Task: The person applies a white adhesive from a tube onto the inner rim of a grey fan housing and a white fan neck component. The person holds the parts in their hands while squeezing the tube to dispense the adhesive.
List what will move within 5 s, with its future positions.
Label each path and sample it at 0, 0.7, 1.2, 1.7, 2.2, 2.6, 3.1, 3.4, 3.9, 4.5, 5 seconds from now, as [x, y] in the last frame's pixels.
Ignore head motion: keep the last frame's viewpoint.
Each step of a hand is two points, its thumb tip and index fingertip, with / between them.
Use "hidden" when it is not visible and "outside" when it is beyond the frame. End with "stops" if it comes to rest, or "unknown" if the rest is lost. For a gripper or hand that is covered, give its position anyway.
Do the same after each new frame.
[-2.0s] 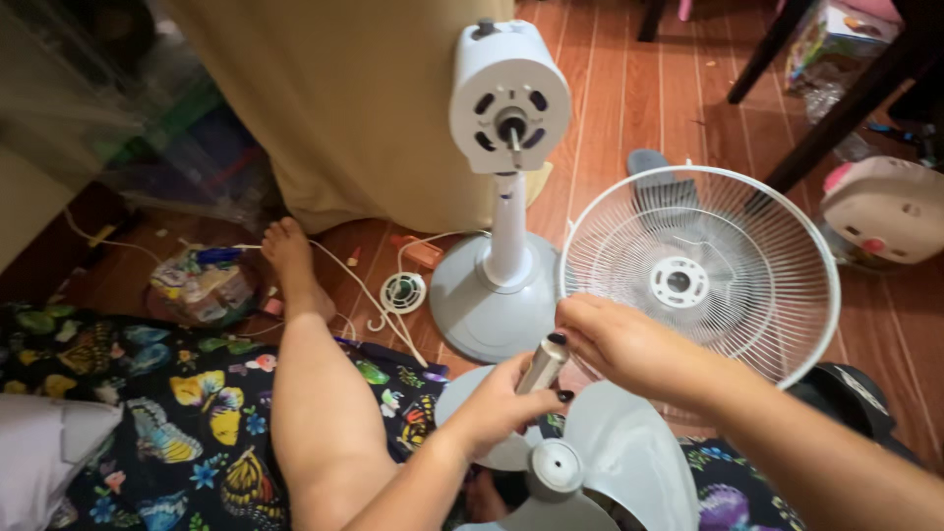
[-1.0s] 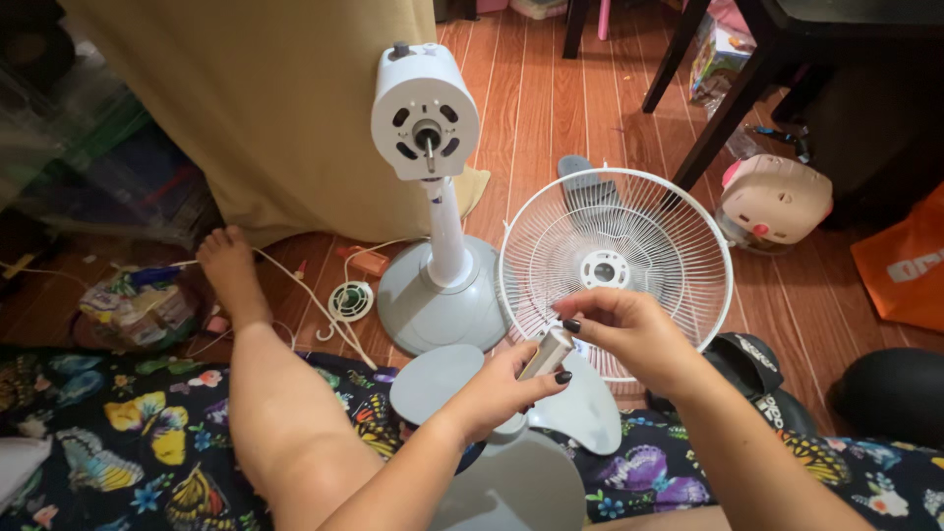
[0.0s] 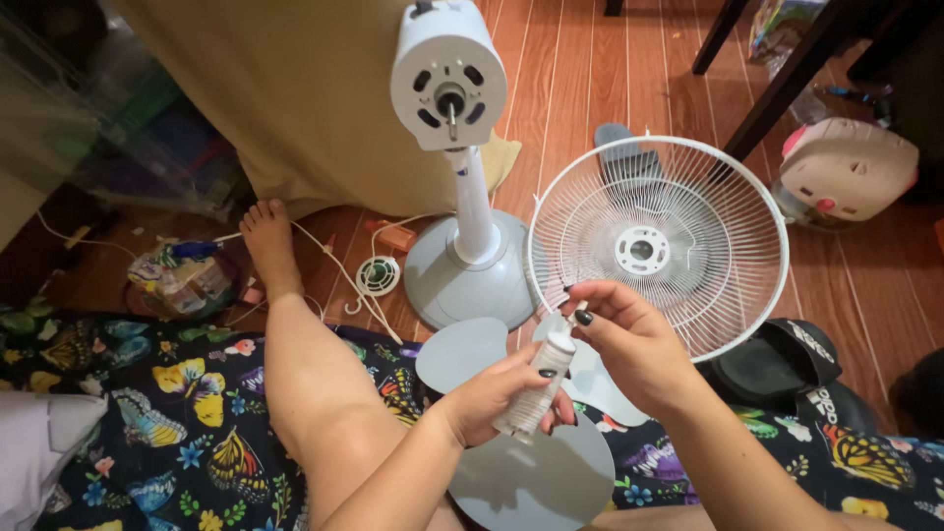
white adhesive tube: [538, 383] [544, 381] [539, 355] [515, 297] [494, 300] [485, 302] [490, 313] [509, 307] [581, 309] [628, 307] [654, 314]
small white tube cap: [580, 308] [613, 281] [607, 305] [555, 370] [693, 312] [678, 350] [656, 367] [668, 387] stops
white fan neck with motor head: [463, 155] [463, 155] [463, 155] [463, 155] [463, 155] [463, 155] [463, 155] [463, 155] [463, 155] [473, 154] [450, 130]
left hand: [539, 375]/[570, 351] [551, 351]/[575, 374] [543, 330]/[564, 328] [500, 295]/[499, 287] [478, 300]/[479, 290] [468, 302]/[467, 293] [474, 309]/[476, 302] [492, 305]/[493, 296] [575, 308]/[570, 299] [495, 186]/[472, 174] [472, 168]/[452, 154]
right hand: [586, 322]/[575, 296] [619, 293]/[611, 273] [620, 295]/[612, 297] [569, 337]/[542, 345] [699, 321]/[704, 315] [674, 355]/[676, 351] [656, 378]/[658, 369] [663, 381]/[672, 373] [611, 312]/[588, 308] [650, 313]/[637, 314] [673, 326]/[664, 327]

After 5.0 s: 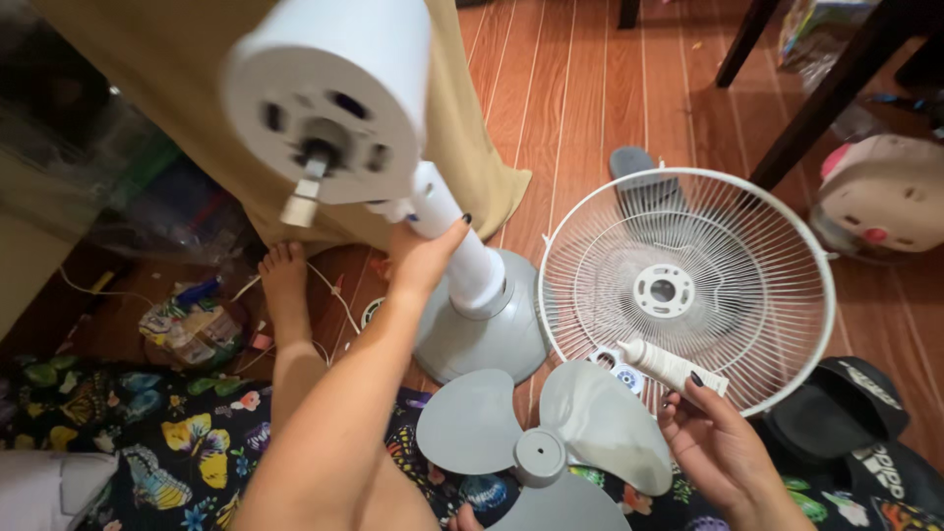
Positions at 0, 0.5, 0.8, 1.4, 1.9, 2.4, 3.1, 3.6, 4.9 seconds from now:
white adhesive tube: [673, 370] [827, 379] [891, 425] [773, 421] [739, 449] [758, 479] outside [736, 516] outside
white fan neck with motor head: [425, 199] [58, 406] outside outside outside outside outside outside outside
left hand: [463, 222]/[442, 207] [245, 322]/[254, 293] outside/[49, 485] outside [286, 274]/[284, 258] [42, 488]/outside outside/[4, 521] outside/[57, 507] outside/[16, 527]
right hand: [695, 385]/[685, 385] [874, 409]/[864, 393] outside [845, 456]/[821, 432] [814, 487]/[757, 442] [833, 512]/[779, 465] outside [805, 513]/[784, 499] outside

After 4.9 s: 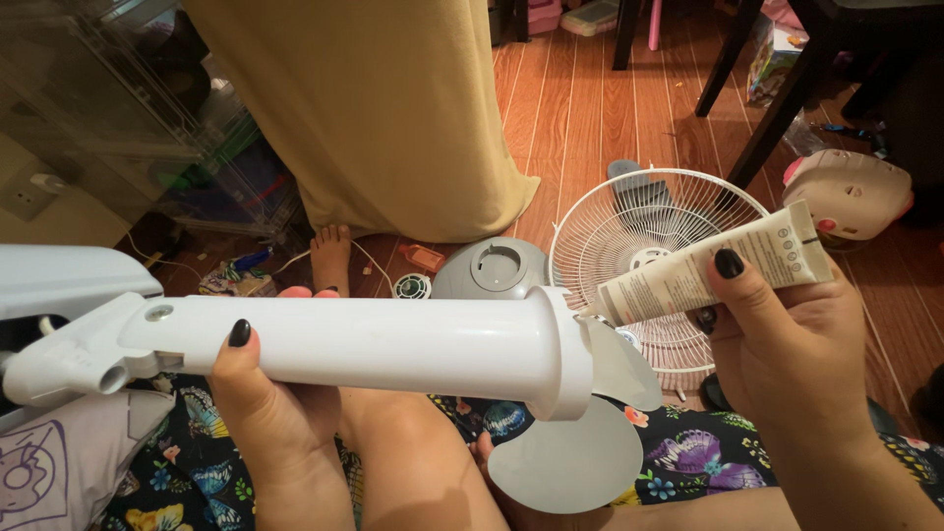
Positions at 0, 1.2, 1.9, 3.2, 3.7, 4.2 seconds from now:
white adhesive tube: [711, 271] [593, 226] [637, 279] [710, 267] [806, 273] [761, 292]
white fan neck with motor head: [263, 339] [231, 300] [348, 235] [388, 254] [585, 175] [658, 240]
left hand: [241, 328]/[254, 294] [284, 289]/[223, 282] [386, 255]/[367, 238] [407, 280]/[391, 248] [587, 227]/[589, 211] [645, 285]/[629, 255]
right hand: [733, 261]/[723, 253] [624, 215]/[616, 221] [663, 270]/[650, 278] [746, 262]/[729, 265] [848, 280]/[816, 276] [791, 296]/[767, 290]

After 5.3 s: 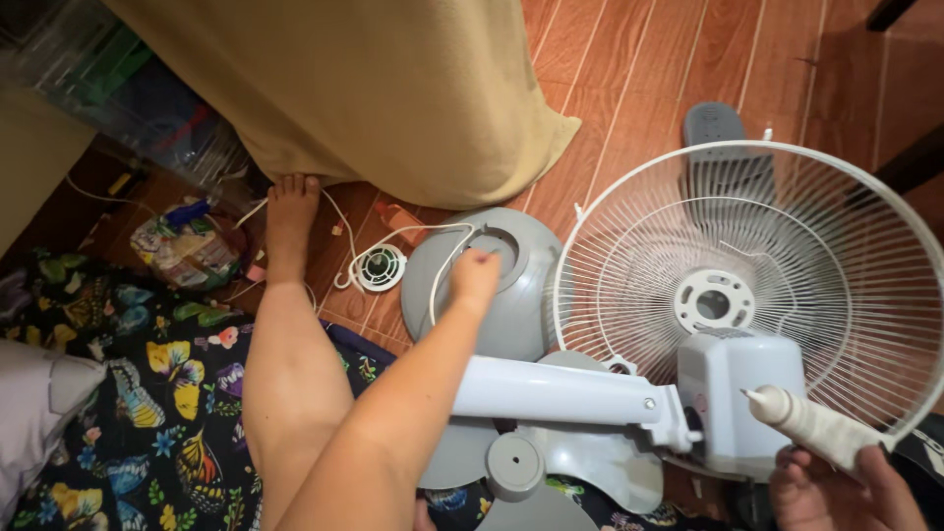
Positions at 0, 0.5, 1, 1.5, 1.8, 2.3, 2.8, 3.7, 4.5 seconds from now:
white adhesive tube: [819, 428] [815, 431] [799, 429] [785, 416] [847, 450] hidden hidden outside outside
round grey fan base housing: [487, 291] [479, 284] [488, 268] [484, 272] [382, 326] hidden hidden hidden hidden
left hand: [497, 255]/[489, 259] [447, 258]/[419, 272] [404, 234]/[413, 243] [503, 302]/[479, 299] [428, 295]/[409, 292] [193, 469]/[216, 453] outside outside outside
right hand: [875, 449]/[830, 428] [871, 446]/[821, 425] [850, 445]/[797, 422] [839, 440]/[802, 419] [918, 489]/[870, 459] unknown

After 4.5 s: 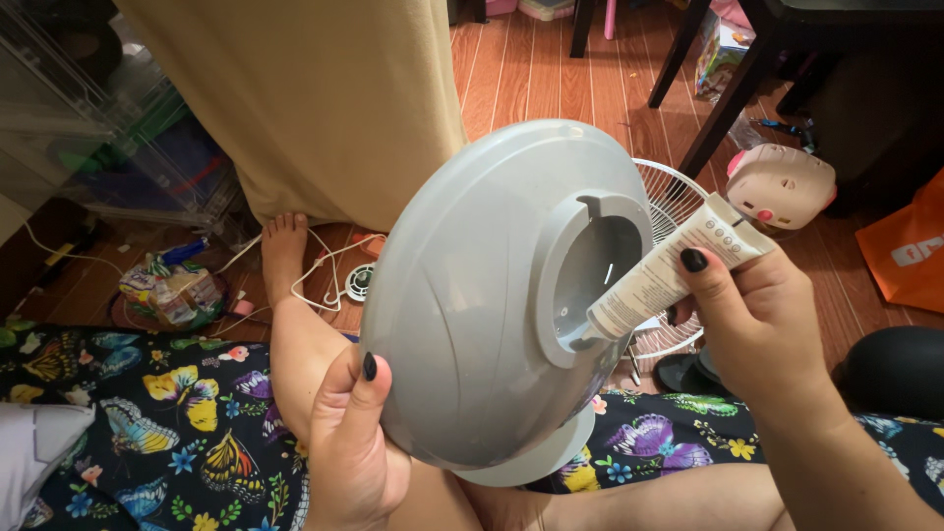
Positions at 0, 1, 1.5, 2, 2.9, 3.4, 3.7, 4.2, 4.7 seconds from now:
white adhesive tube: [673, 270] [676, 275] [681, 274] [695, 263] [676, 294] [668, 365] [706, 311] [695, 298] [690, 304]
round grey fan base housing: [504, 295] [507, 294] [508, 293] [507, 296] [500, 302] [503, 309] [510, 311] [505, 316] [508, 318]
left hand: [369, 367]/[394, 355] [368, 370]/[393, 361] [367, 369]/[393, 355] [370, 368]/[394, 361] [371, 368]/[391, 368] [385, 369]/[406, 367] [391, 366]/[410, 367] stops
right hand: [696, 256]/[680, 249] [694, 258]/[682, 251] [696, 256]/[683, 254] [710, 248]/[703, 243] [694, 303]/[687, 289] [706, 392]/[685, 351] [721, 325]/[714, 296] [708, 304]/[691, 291] [700, 305]/[690, 299]

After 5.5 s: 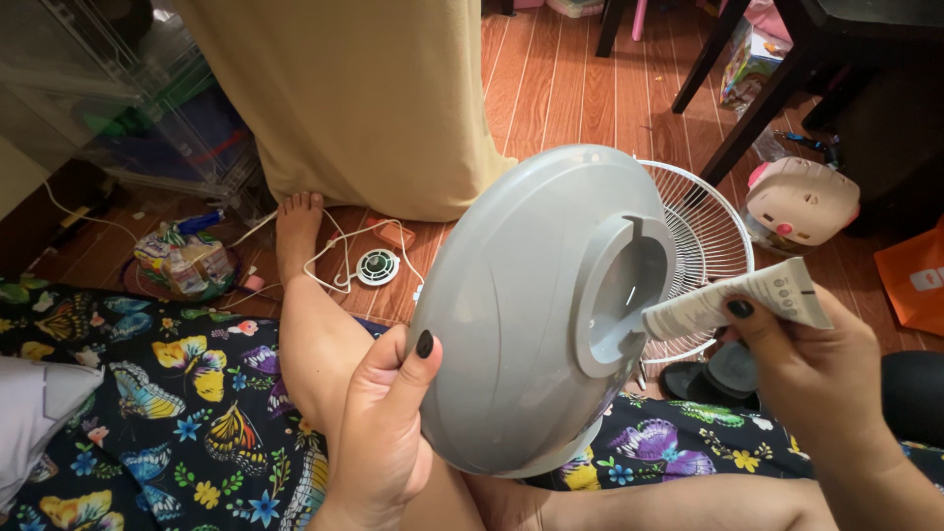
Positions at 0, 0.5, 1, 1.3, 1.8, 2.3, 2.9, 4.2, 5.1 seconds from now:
white adhesive tube: [729, 304] [742, 297] [753, 278] [750, 275] [747, 268] [714, 277] [705, 295] [694, 267] [696, 243]
round grey fan base housing: [540, 310] [545, 313] [545, 325] [550, 334] [558, 350] [557, 375] [559, 381] [587, 400] [615, 394]
left hand: [424, 346]/[437, 361] [428, 346]/[438, 366] [432, 346]/[442, 366] [431, 343]/[453, 346] [433, 339]/[459, 339] [458, 269]/[471, 282] [469, 249]/[499, 256] [460, 271]/[501, 279] [440, 305]/[486, 312]
right hand: [740, 305]/[733, 297] [750, 300]/[747, 285] [767, 280]/[770, 261] [761, 273]/[771, 254] [760, 270]/[772, 253] [722, 280]/[718, 269] [716, 299]/[706, 290] [702, 269]/[698, 260] [704, 257]/[697, 237]

